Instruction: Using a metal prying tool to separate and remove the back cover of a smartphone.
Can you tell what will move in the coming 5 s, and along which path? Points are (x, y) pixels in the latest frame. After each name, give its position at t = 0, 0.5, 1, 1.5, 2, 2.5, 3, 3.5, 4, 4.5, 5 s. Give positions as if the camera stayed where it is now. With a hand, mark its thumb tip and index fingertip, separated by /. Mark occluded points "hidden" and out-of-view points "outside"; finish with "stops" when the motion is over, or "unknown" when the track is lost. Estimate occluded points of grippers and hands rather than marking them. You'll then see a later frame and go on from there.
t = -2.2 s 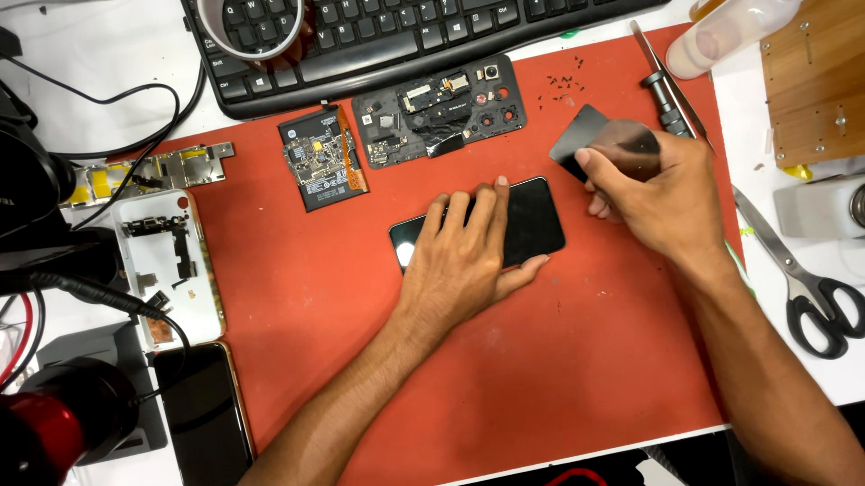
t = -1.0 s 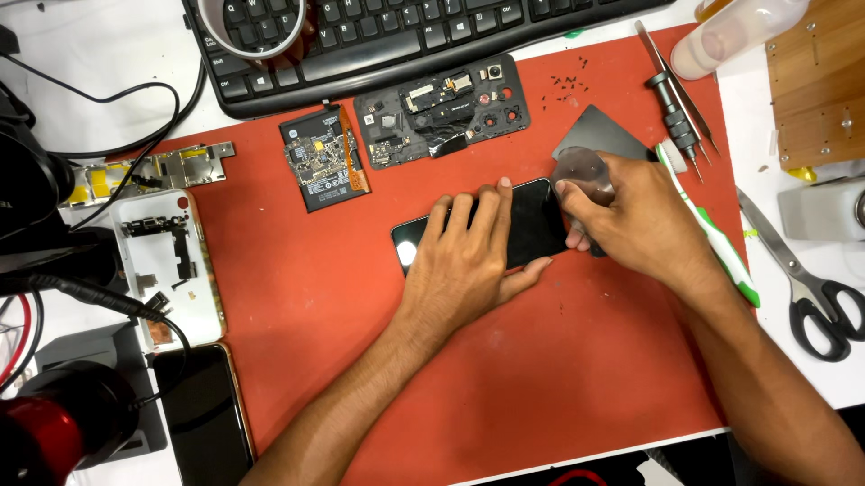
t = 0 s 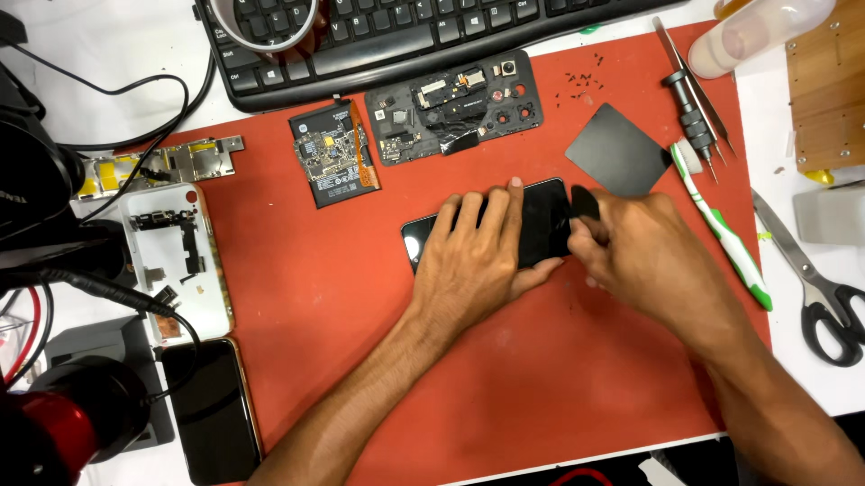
thin shiny metal prying tool: (587, 216) (642, 222) (600, 185) (600, 186) (582, 186) (590, 231) (610, 231) (630, 215) (629, 213) (627, 207) (631, 206)
right hand: (581, 220)/(605, 239) (617, 222)/(629, 251) (571, 179)/(576, 204) (572, 183)/(577, 206) (573, 189)/(571, 182) (581, 239)/(612, 260) (589, 241)/(601, 263) (583, 233)/(594, 206) (584, 229)/(600, 221) (585, 215)/(595, 210) (585, 226)/(592, 217)

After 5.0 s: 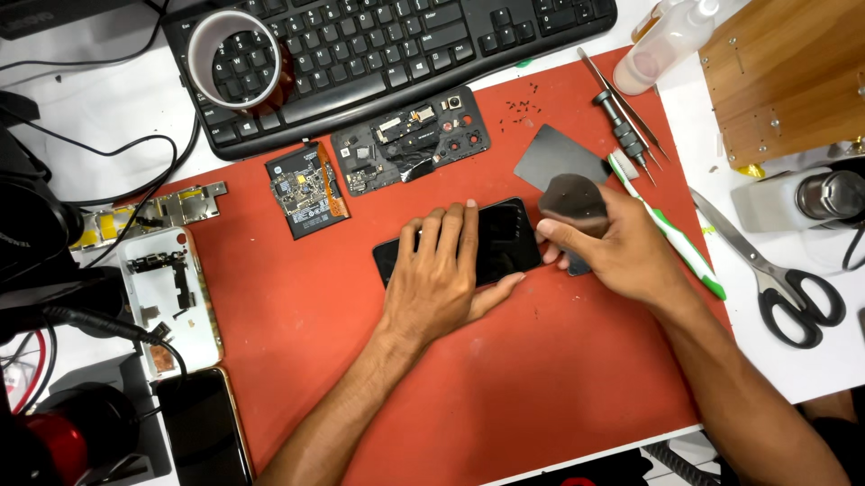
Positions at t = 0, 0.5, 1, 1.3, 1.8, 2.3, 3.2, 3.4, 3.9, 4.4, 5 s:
thin shiny metal prying tool: (576, 213) (563, 209) (560, 212) (552, 207) (545, 215) (573, 235) (555, 210) (549, 208) (556, 238) (562, 251) (581, 259)
right hand: (538, 235)/(543, 227) (534, 213)/(539, 220) (534, 207)/(542, 235) (532, 208)/(544, 230) (531, 220)/(551, 241) (550, 237)/(555, 257) (533, 211)/(540, 232) (529, 213)/(541, 231) (537, 246)/(558, 274) (545, 260)/(560, 289) (558, 265)/(575, 299)

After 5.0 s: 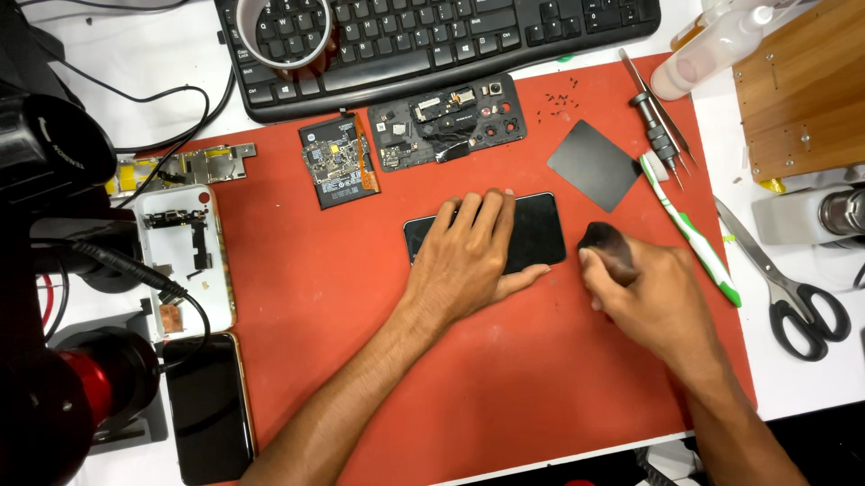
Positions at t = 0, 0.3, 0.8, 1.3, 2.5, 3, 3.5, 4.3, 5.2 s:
thin shiny metal prying tool: (610, 255) (594, 220) (586, 205) (580, 214) (612, 234) (605, 236) (600, 243) (609, 238) (614, 160)
right hand: (585, 259)/(600, 294) (575, 223)/(573, 247) (563, 204)/(565, 228) (564, 223)/(578, 251) (568, 259)/(578, 252) (569, 256)/(579, 254) (571, 263)/(578, 260) (570, 256)/(581, 252) (579, 171)/(582, 163)

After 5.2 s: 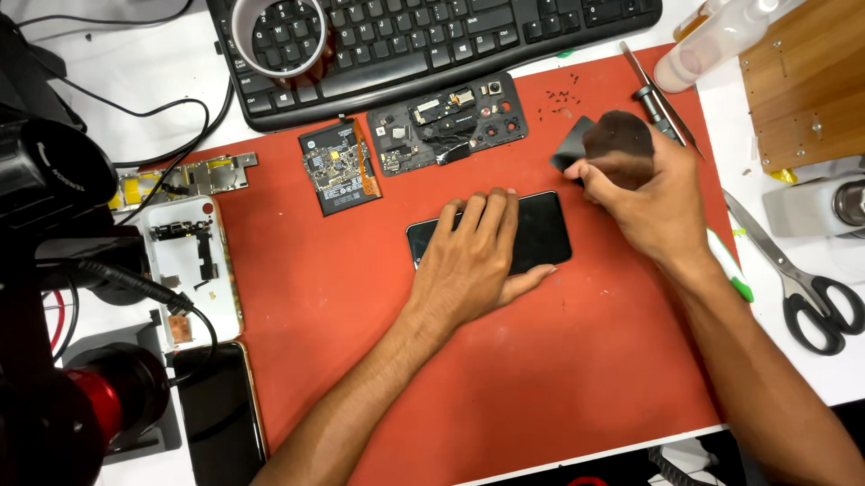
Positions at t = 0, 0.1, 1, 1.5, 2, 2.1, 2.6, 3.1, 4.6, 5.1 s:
thin shiny metal prying tool: (619, 157) (619, 161) (595, 202) (583, 205) (581, 214) (582, 222) (594, 237) (604, 205) (594, 229) (595, 248)
right hand: (583, 169)/(586, 161) (579, 172)/(589, 155) (570, 188)/(583, 218) (568, 200)/(606, 228) (573, 215)/(592, 242) (573, 223)/(592, 250) (581, 249)/(600, 274) (578, 205)/(589, 234) (579, 228)/(600, 259) (584, 250)/(606, 276)

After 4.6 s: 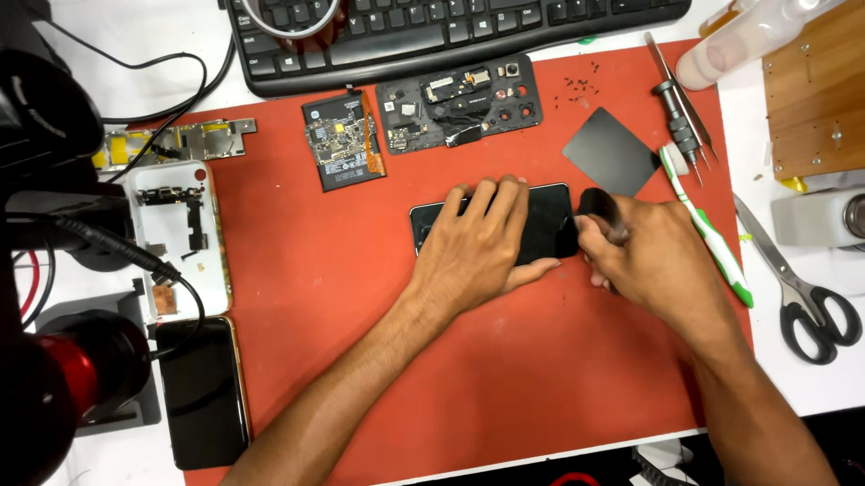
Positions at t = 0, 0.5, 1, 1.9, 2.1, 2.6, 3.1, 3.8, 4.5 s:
thin shiny metal prying tool: (603, 221) (601, 242) (619, 181) (601, 184) (602, 186) (604, 189) (604, 188) (601, 186) (595, 188)
right hand: (588, 220)/(606, 253) (589, 243)/(610, 271) (593, 188)/(602, 207) (580, 197)/(587, 210) (575, 194)/(585, 211) (584, 192)/(580, 199) (582, 190)/(573, 195) (577, 190)/(574, 201) (572, 189)/(569, 199)

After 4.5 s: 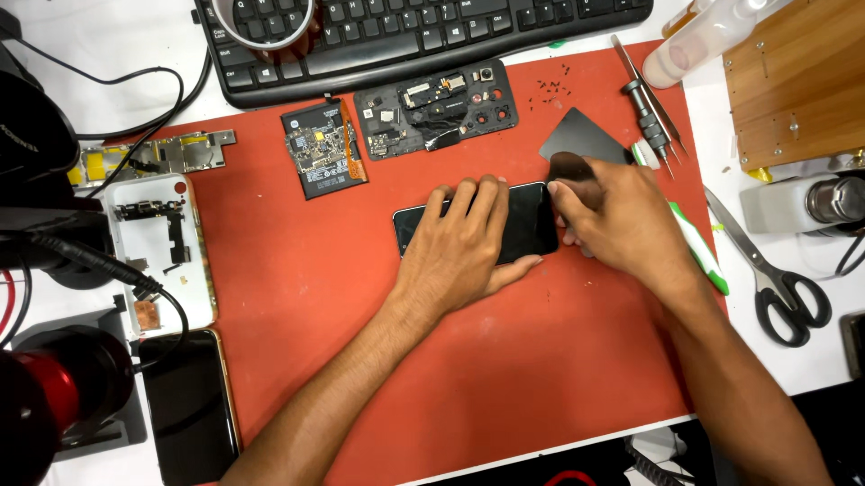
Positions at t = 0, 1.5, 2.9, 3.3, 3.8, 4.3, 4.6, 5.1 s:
thin shiny metal prying tool: (574, 186) (606, 213) (571, 200) (576, 232) (608, 226) (587, 165) (599, 166) (587, 200)
right hand: (553, 189)/(550, 198) (579, 211)/(583, 227) (557, 213)/(566, 235) (560, 238)/(575, 266) (572, 225)/(577, 250) (540, 183)/(572, 166) (560, 176)/(583, 180) (562, 200)/(565, 218)

